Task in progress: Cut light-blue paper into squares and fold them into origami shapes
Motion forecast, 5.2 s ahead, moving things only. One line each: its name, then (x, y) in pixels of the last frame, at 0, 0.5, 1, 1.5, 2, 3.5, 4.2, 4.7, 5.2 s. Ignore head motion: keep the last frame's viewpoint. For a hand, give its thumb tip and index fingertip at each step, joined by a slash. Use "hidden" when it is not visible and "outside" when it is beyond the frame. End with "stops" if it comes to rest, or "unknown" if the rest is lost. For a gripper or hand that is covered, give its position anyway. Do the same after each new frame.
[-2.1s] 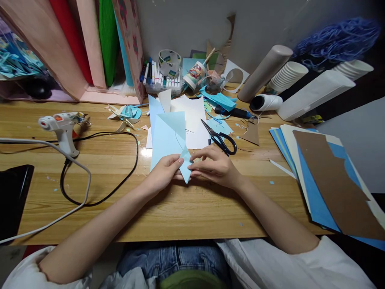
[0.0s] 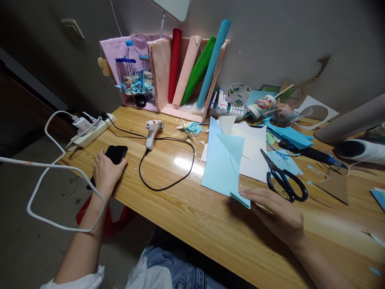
light-blue folded origami paper: (242, 199) (241, 199) (241, 200) (241, 197) (244, 189) (241, 189) (245, 182) (251, 187) (246, 180)
left hand: (126, 158)/(103, 149) (126, 159)/(104, 149) (126, 159)/(106, 149) (178, 162)/(180, 157) (255, 181)/(252, 187) (244, 170)/(256, 188) (263, 195)/(256, 193) (256, 182)/(261, 197) (250, 174)/(258, 176)
right hand: (252, 202)/(241, 197) (252, 202)/(241, 197) (251, 202)/(240, 197) (252, 200)/(244, 193) (252, 198)/(245, 187) (254, 196)/(247, 194) (253, 187)/(254, 188) (255, 186)/(259, 190) (253, 184)/(253, 185)

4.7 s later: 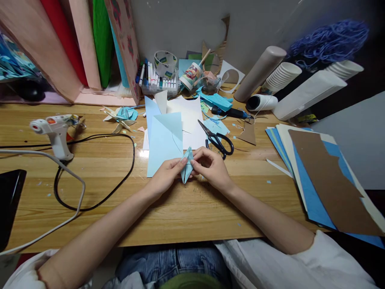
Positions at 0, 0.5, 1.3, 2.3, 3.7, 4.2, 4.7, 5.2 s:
light-blue folded origami paper: (188, 165) (183, 159) (187, 164) (182, 160) (181, 170) stops
left hand: (189, 158)/(198, 169) (183, 153)/(193, 151) (190, 162)/(184, 161) (186, 157)/(182, 160) (179, 169)/(178, 172) (180, 170)/(178, 171) (181, 170)/(176, 170) (175, 169)/(174, 167)
right hand: (189, 163)/(195, 164) (189, 161)/(190, 161) (193, 159)/(193, 164) (191, 166)/(192, 159) (186, 170)/(187, 169) (186, 167)/(188, 168) (185, 170)/(186, 166) (191, 167)/(189, 164)

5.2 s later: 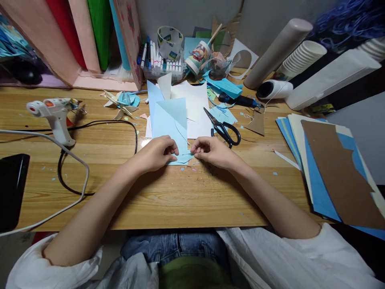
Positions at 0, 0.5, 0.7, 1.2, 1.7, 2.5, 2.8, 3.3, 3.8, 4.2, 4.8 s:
light-blue folded origami paper: (182, 159) (179, 160) (179, 160) (181, 159) (183, 157) (179, 155) (183, 151) (187, 146) (187, 151) stops
left hand: (178, 158)/(177, 155) (175, 158)/(177, 156) (175, 157)/(176, 156) (176, 158)/(178, 157) (185, 161)/(179, 155) (175, 156)/(173, 150) (177, 150)/(174, 150) (182, 139)/(181, 137) (191, 147)/(191, 147) (193, 148)/(196, 150) (191, 148)/(191, 154)
right hand: (195, 156)/(192, 153) (185, 161)/(186, 157) (182, 162)/(186, 156) (190, 154)/(190, 151) (187, 159)/(189, 153) (191, 151)/(190, 150) (191, 150)/(193, 150) (195, 145)/(194, 146) (192, 147)/(192, 149) (194, 147)/(190, 145) (193, 148)/(192, 149)

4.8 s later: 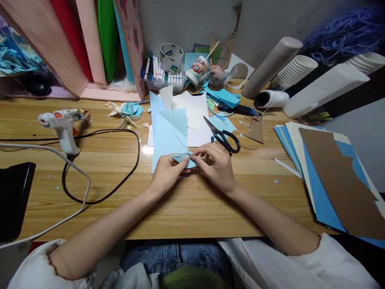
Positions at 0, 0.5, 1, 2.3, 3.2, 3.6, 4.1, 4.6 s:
light-blue folded origami paper: (187, 160) (186, 159) (186, 159) (190, 152) (183, 156) (185, 155) (186, 149) (188, 152)
left hand: (192, 157)/(192, 162) (189, 155)/(191, 162) (192, 153)/(193, 158) (175, 137)/(190, 154) (190, 158)/(191, 156) (195, 163)/(193, 157) (191, 153)/(189, 151) (195, 158)/(192, 153)
right hand: (194, 156)/(194, 157) (195, 159)/(190, 155) (194, 157)/(193, 156) (204, 157)/(198, 154) (194, 159)/(191, 159) (195, 158)/(194, 158) stops

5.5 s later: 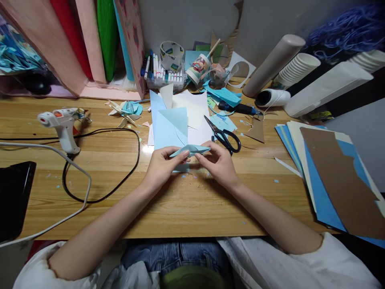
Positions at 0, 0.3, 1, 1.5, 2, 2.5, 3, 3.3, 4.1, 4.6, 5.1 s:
light-blue folded origami paper: (191, 150) (189, 156) (189, 157) (191, 158) (191, 157) (191, 160) (189, 159) (189, 160) (192, 159) stops
left hand: (191, 152)/(190, 153) (194, 158)/(193, 160) (193, 157)/(192, 159) (194, 156)/(194, 161) (194, 155)/(192, 159) (192, 156)/(194, 164) (194, 161)/(194, 165) (193, 162)/(192, 164) (193, 157)/(193, 166) (192, 157)/(191, 165) (192, 154)/(191, 163)
right hand: (196, 155)/(198, 153) (199, 156)/(194, 150) (200, 158)/(194, 157) (200, 159)/(196, 158) (200, 156)/(197, 153) (200, 157)/(195, 158) (199, 159)/(193, 157) (200, 163)/(192, 162) (199, 161)/(195, 159) (197, 159)/(200, 153) (199, 154)/(198, 157)

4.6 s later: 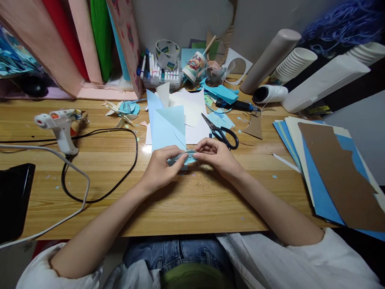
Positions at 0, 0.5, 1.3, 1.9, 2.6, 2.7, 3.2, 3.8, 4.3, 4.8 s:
light-blue folded origami paper: (188, 157) (188, 156) (187, 155) (188, 156) (188, 158) (187, 157) (188, 153) (191, 148) (191, 149) (188, 150)
right hand: (194, 158)/(197, 151) (195, 152)/(195, 155) (199, 154)/(189, 149) (196, 157)/(188, 155) (195, 164)/(190, 165) (194, 163)/(188, 164) (193, 157)/(191, 157) (194, 151)/(205, 140) (192, 152)/(193, 158) (186, 155)/(188, 159)

